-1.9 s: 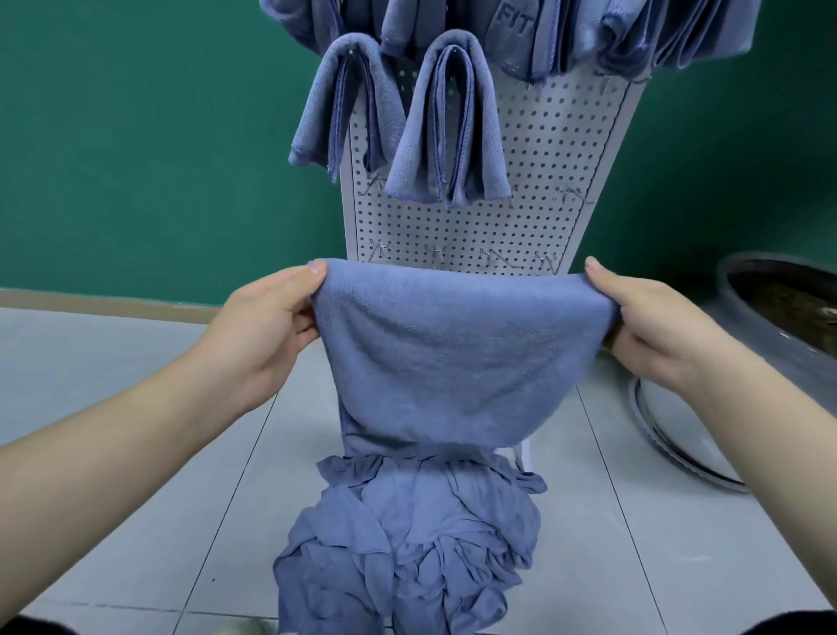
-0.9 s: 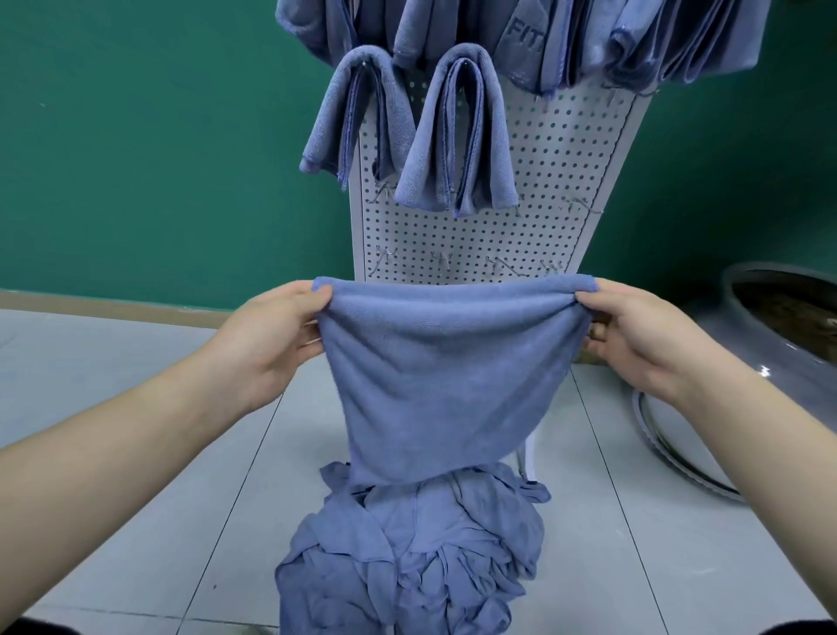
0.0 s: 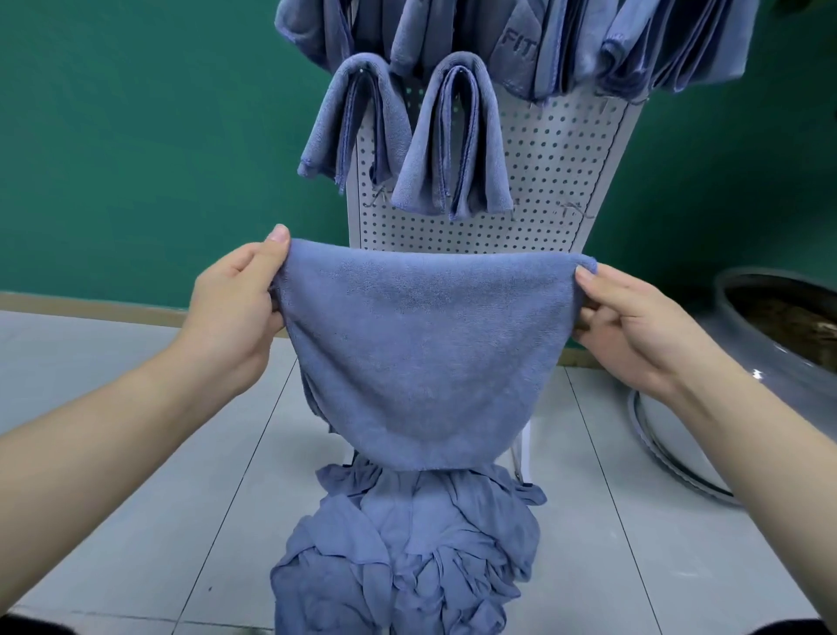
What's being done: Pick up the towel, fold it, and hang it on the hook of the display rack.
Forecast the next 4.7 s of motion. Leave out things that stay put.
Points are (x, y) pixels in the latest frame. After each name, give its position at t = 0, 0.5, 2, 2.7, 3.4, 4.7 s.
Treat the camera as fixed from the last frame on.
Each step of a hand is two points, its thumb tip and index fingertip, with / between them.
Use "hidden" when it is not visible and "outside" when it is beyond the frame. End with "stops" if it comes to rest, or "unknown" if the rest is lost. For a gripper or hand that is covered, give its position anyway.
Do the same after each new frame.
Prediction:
blue towel: (429, 351) (440, 333) (397, 448) (422, 385) (423, 456) (472, 372)
left hand: (288, 234)/(303, 261) (298, 248)/(310, 262) (420, 360)/(427, 366) (426, 350)/(448, 342) (434, 373)/(408, 388) (425, 339)/(370, 356)
right hand: (574, 273)/(542, 269) (588, 279)/(573, 259) (418, 371)/(424, 407) (447, 334)/(423, 361) (428, 357)/(413, 368) (534, 276)/(541, 323)

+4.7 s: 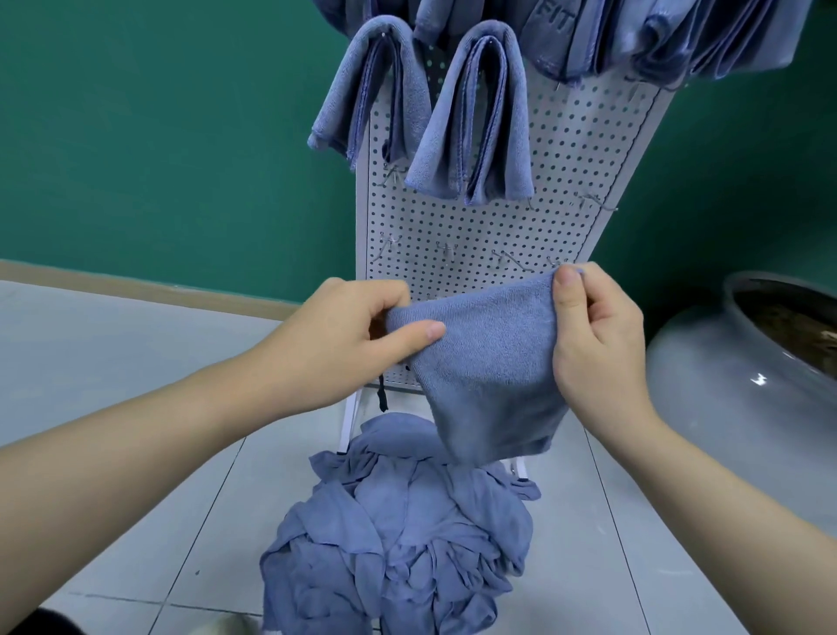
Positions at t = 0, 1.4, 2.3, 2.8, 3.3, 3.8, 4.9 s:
blue towel: (490, 364) (423, 336) (433, 367) (498, 292) (534, 320) (468, 355) (427, 361)
left hand: (444, 327)/(383, 342) (429, 285)/(417, 314) (460, 313)/(441, 301) (470, 404)/(465, 382) (454, 443)/(456, 428) (459, 385)/(472, 367) (431, 310)/(418, 292)
right hand: (561, 266)/(565, 316) (445, 269)/(453, 317) (456, 278)/(443, 292) (577, 175)/(545, 168) (648, 198)/(621, 195) (560, 256)/(545, 258) (484, 326)/(475, 254)

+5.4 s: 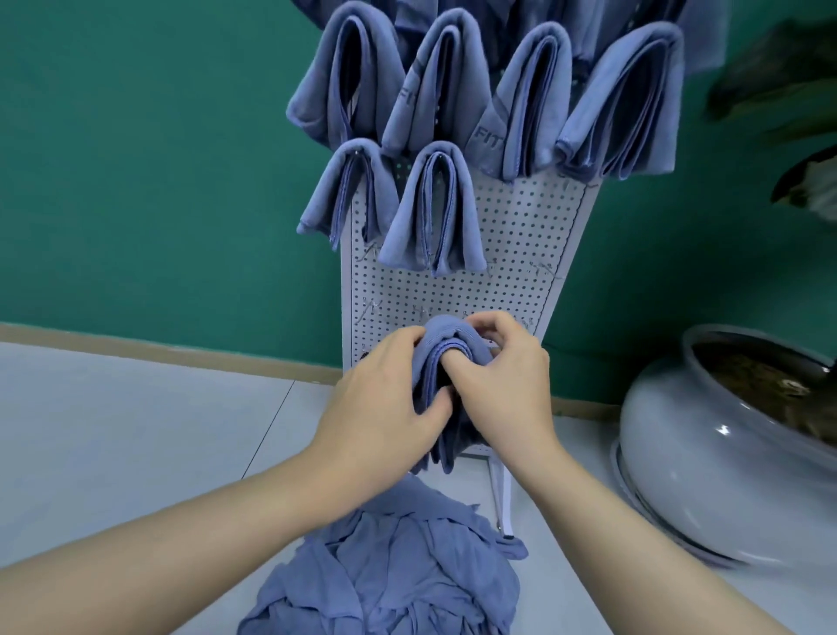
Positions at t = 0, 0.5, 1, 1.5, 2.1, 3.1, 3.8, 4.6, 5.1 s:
blue towel: (441, 373) (508, 260) (540, 148) (511, 160) (506, 192) (510, 224) stops
blue towel with Yoga Fitness logo: (412, 508) (412, 508) (412, 508) (412, 508) (412, 508) (412, 508) (412, 508) (419, 458) (404, 405)
left hand: (447, 382)/(436, 336) (499, 235)/(507, 235) (526, 124)/(522, 144) (483, 147)/(492, 157) (482, 211)/(498, 195) (363, 367)/(363, 355) (375, 501)/(384, 486) (391, 441)/(390, 449) (395, 385)/(377, 378)
right hand: (454, 353)/(457, 335) (535, 252)/(516, 232) (572, 148)/(550, 138) (542, 155)/(524, 147) (534, 201)/(525, 186) (474, 385)/(475, 359) (443, 524)/(444, 504) (449, 439)/(455, 456) (457, 343)/(470, 365)

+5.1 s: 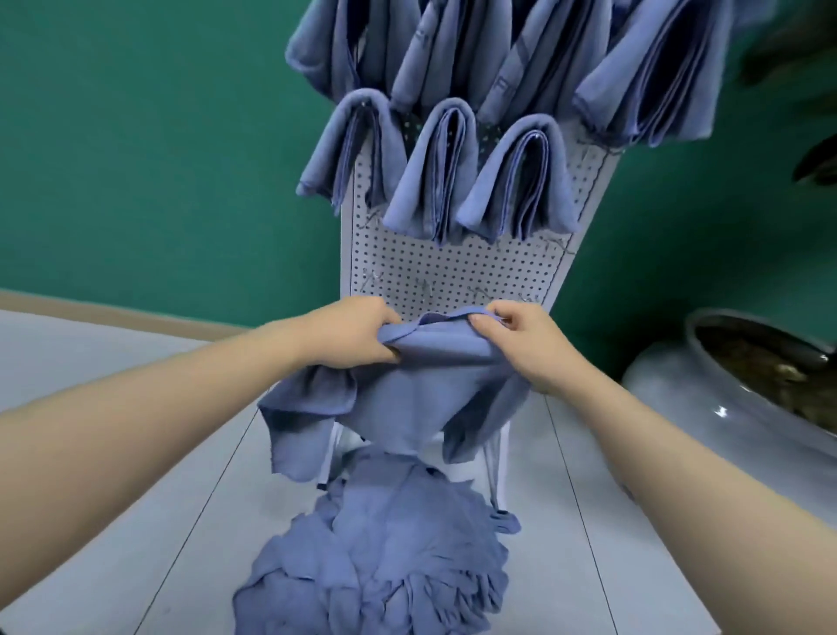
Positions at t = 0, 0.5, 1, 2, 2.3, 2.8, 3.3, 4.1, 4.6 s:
blue towel with Yoga Fitness logo: (412, 380) (400, 450) (397, 468) (453, 394) (453, 393) (411, 419) (399, 404) (410, 366) (409, 395)
left hand: (399, 359)/(381, 351) (318, 379)/(325, 389) (326, 397)/(319, 401) (382, 365)/(397, 420) (414, 406)/(427, 408) (368, 342)/(394, 347) (320, 297)/(339, 318) (307, 272)/(336, 290) (311, 302)/(331, 311)
right hand: (467, 316)/(480, 340) (484, 401)/(478, 415) (399, 457)/(416, 468) (481, 331)/(467, 326) (477, 327)/(463, 325) (470, 338)/(457, 333) (481, 334)/(475, 349) (526, 313)/(509, 309) (532, 314)/(531, 332)

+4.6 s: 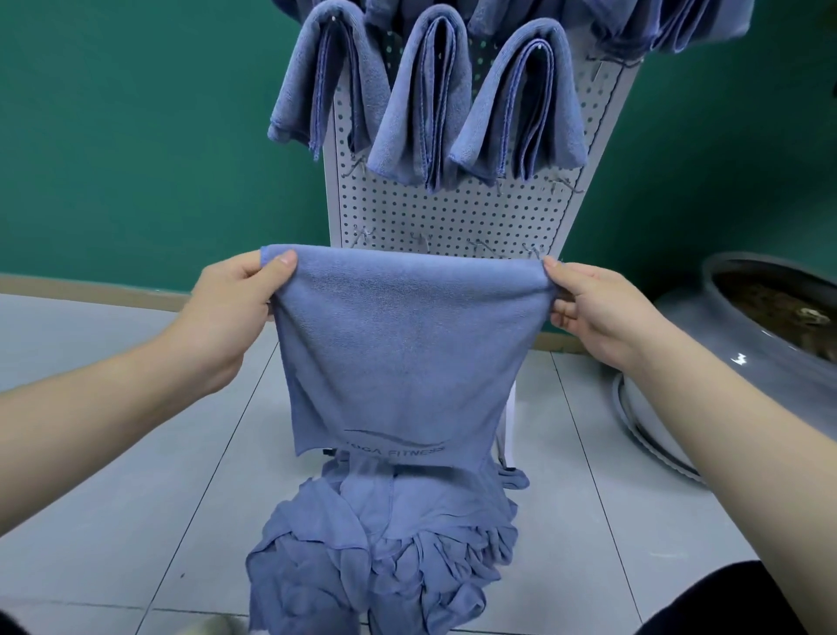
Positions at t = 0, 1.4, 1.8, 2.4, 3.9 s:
blue towel with Yoga Fitness logo: (405, 354) (398, 348) (384, 373) (382, 415) (415, 340)
left hand: (290, 256)/(314, 266) (273, 268)/(246, 257) (294, 285)/(278, 290) (388, 321)/(392, 318) (358, 254)/(357, 289)
right hand: (538, 260)/(536, 279) (527, 271)/(530, 275) (486, 305)/(480, 311) (402, 314)/(381, 324) (486, 227)/(481, 254)

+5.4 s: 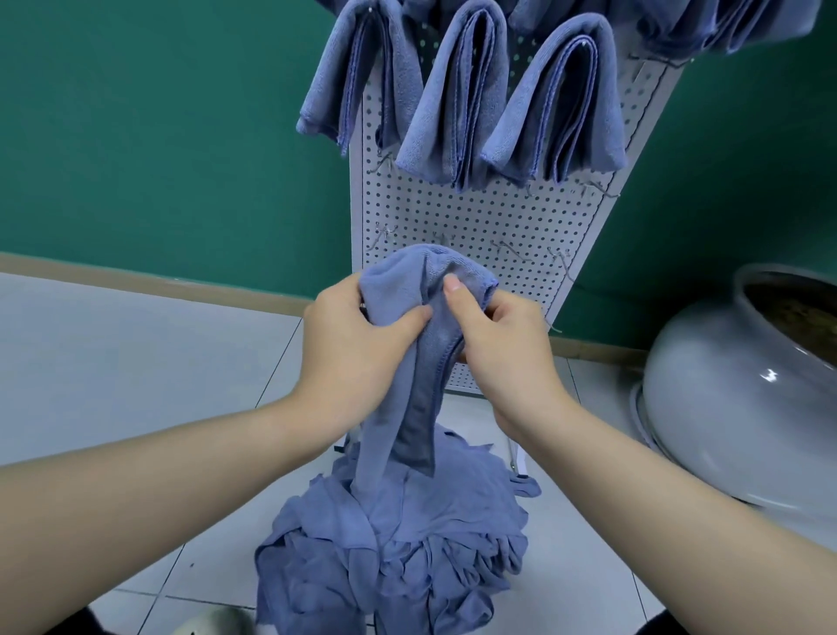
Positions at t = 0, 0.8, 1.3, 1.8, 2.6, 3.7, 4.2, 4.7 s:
blue towel with Yoga Fitness logo: (416, 347) (405, 369) (436, 325) (520, 306) (513, 346) (454, 334) (468, 354) (571, 288)
left hand: (425, 307)/(413, 286) (426, 289)/(402, 289) (467, 342)/(459, 330) (467, 439)/(462, 421) (506, 384)/(512, 365) (477, 281)/(509, 282) (490, 282)/(464, 259) (575, 275)/(564, 244)
right hand: (441, 269)/(456, 332) (424, 277)/(459, 330) (460, 231)/(440, 223) (641, 147)/(589, 155) (620, 228)/(580, 239) (481, 329)/(506, 245) (527, 307)/(507, 269) (596, 255)/(583, 238)

